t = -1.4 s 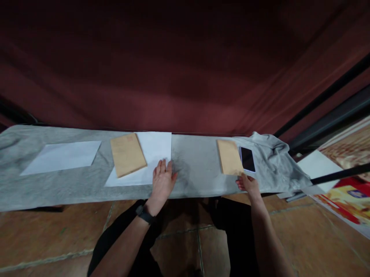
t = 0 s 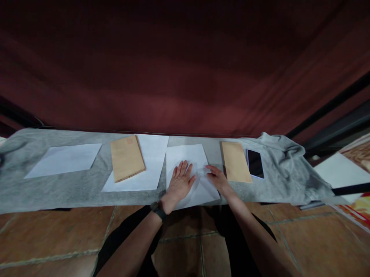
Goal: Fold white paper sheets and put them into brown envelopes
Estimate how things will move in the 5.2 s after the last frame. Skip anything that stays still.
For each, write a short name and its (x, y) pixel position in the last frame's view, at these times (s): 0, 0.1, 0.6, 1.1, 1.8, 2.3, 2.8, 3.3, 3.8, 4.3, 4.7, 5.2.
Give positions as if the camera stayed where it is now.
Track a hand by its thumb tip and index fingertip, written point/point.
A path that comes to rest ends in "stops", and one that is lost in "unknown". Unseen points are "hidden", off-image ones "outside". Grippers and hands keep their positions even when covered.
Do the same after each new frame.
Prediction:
white paper sheet: (191, 174) (191, 174) (192, 173) (191, 171) (191, 171) (192, 171) (190, 172) (191, 172) (190, 170) (191, 165) (191, 156) (190, 158)
left hand: (194, 177)/(192, 166) (196, 177)/(196, 167) (196, 174)/(196, 164) (197, 178)/(199, 167) (181, 168)/(176, 158) (192, 174)/(192, 163) (184, 167)/(181, 158) (197, 155)/(194, 147) (179, 203)/(182, 181) (174, 189)/(177, 189) (174, 154)/(171, 149) (173, 163)/(170, 153)
right hand: (207, 175)/(205, 168) (208, 175)/(205, 168) (209, 175)/(206, 170) (195, 170)/(191, 163) (202, 170)/(207, 159) (196, 176)/(195, 166) (203, 175)/(205, 163) (203, 175)/(205, 164) (209, 178)/(205, 168) (217, 181)/(206, 174) (208, 166)/(207, 166) (209, 165)/(210, 159)

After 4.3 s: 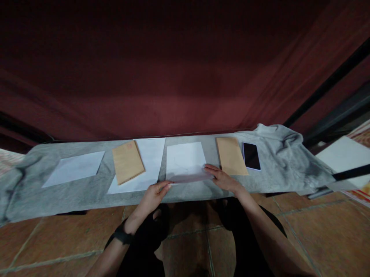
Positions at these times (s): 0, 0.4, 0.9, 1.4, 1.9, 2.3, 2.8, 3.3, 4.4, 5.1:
white paper sheet: (186, 163) (186, 154) (186, 157) stops
left hand: (170, 186)/(174, 186) (168, 154)/(166, 150) (170, 162)/(167, 153) (173, 162)/(173, 154) (185, 165)/(185, 155) (180, 162)/(175, 153) (187, 161)/(187, 152) (183, 158)/(181, 150) (187, 166)/(188, 156) (182, 164)/(176, 155)
right hand: (213, 176)/(202, 170) (204, 162)/(203, 163) (204, 161)/(206, 155) (201, 162)/(201, 156) (186, 164)/(187, 156) (193, 163)/(198, 154) (189, 160)/(189, 153) (187, 158)/(189, 151) (189, 164)/(189, 157) (198, 165)/(202, 155)

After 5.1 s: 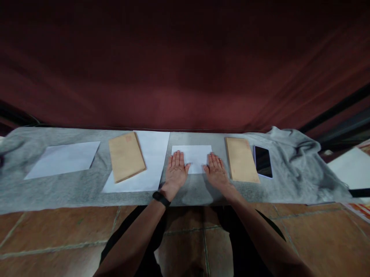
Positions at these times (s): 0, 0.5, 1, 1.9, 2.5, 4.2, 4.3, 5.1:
white paper sheet: (193, 159) (192, 159) (192, 159) (193, 159) (192, 159) (208, 144) (206, 147) (192, 160)
left hand: (188, 164)/(182, 154) (204, 177)/(204, 165) (204, 178)/(201, 164) (186, 159)/(181, 148) (197, 163)/(198, 153) (191, 154)/(185, 149) (194, 156)/(189, 150) (176, 157)/(170, 141)
right hand: (205, 166)/(209, 156) (195, 163)/(193, 156) (198, 160)/(198, 152) (204, 160)/(209, 150) (200, 160)/(200, 152) (214, 149)/(207, 147) (214, 150)/(207, 148) (214, 162)/(214, 154)

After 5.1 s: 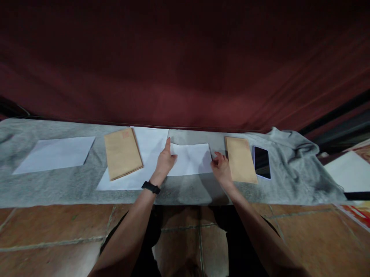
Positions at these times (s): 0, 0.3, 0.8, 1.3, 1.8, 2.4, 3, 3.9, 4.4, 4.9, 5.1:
white paper sheet: (190, 159) (189, 159) (189, 159) (190, 159) (189, 159) (189, 160) (189, 160) (190, 159) (202, 143) (190, 162) (190, 165)
left hand: (174, 155)/(168, 139) (193, 163)/(193, 151) (185, 160)/(182, 149) (185, 160)/(179, 149) (194, 168)/(196, 155) (188, 161)/(188, 150) (185, 158)/(177, 147) (191, 165)/(184, 152) (182, 151)/(175, 138) (180, 150)/(179, 143) (189, 163)/(192, 153)
right hand: (213, 161)/(212, 153) (197, 160)/(195, 151) (194, 160)/(197, 150) (204, 157)/(207, 148) (192, 160)/(191, 152) (193, 162)/(194, 152) (199, 162)/(202, 151) (209, 160)/(210, 156) (223, 148)/(220, 148) (200, 179)/(194, 177) (198, 184)/(193, 184)

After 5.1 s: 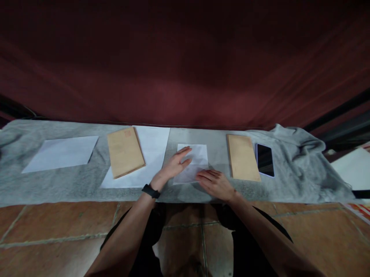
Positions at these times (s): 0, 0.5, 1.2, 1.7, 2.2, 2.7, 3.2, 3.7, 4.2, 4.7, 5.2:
white paper sheet: (192, 163) (192, 162) (204, 145) (197, 150) (194, 160) (194, 161) (195, 161) (194, 161) (194, 161) (195, 159) (195, 158)
left hand: (191, 161)/(194, 151) (185, 167)/(190, 162) (187, 157)/(187, 157) (186, 157)/(187, 155) (185, 169)/(186, 165) (197, 163)/(196, 156) (192, 165)/(189, 153) (199, 185)/(201, 170) (185, 181)/(197, 173) (191, 175)/(197, 169) (190, 175)/(197, 172)
right hand: (200, 182)/(195, 182) (205, 180)/(197, 174) (222, 150)/(220, 154) (217, 151)/(217, 144) (192, 172)/(189, 162) (197, 165)/(194, 154) (204, 161)/(202, 151) (208, 168)/(204, 158) (214, 173)/(205, 161) (214, 173)/(204, 167) (214, 173)/(203, 169)

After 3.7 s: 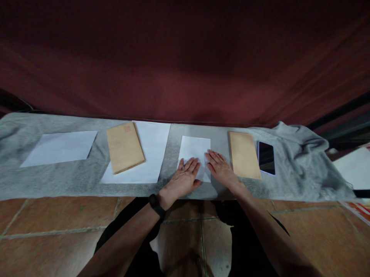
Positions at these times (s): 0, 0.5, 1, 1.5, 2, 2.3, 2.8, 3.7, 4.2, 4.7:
left hand: (199, 181)/(201, 166) (185, 178)/(197, 170) (191, 172)/(197, 166) (190, 172)/(197, 168) (180, 171)/(191, 167) (175, 165)/(188, 163) (182, 158)/(179, 161) (176, 154)/(178, 140) (194, 162)/(193, 150) (196, 167)/(193, 153)
right hand: (209, 165)/(205, 155) (214, 170)/(206, 158) (214, 170)/(204, 164) (214, 170)/(203, 166) (214, 171)/(204, 169) (215, 158)/(210, 150) (209, 151)/(210, 144) (215, 153)/(214, 151) (199, 155)/(196, 148) (199, 157)/(200, 147)

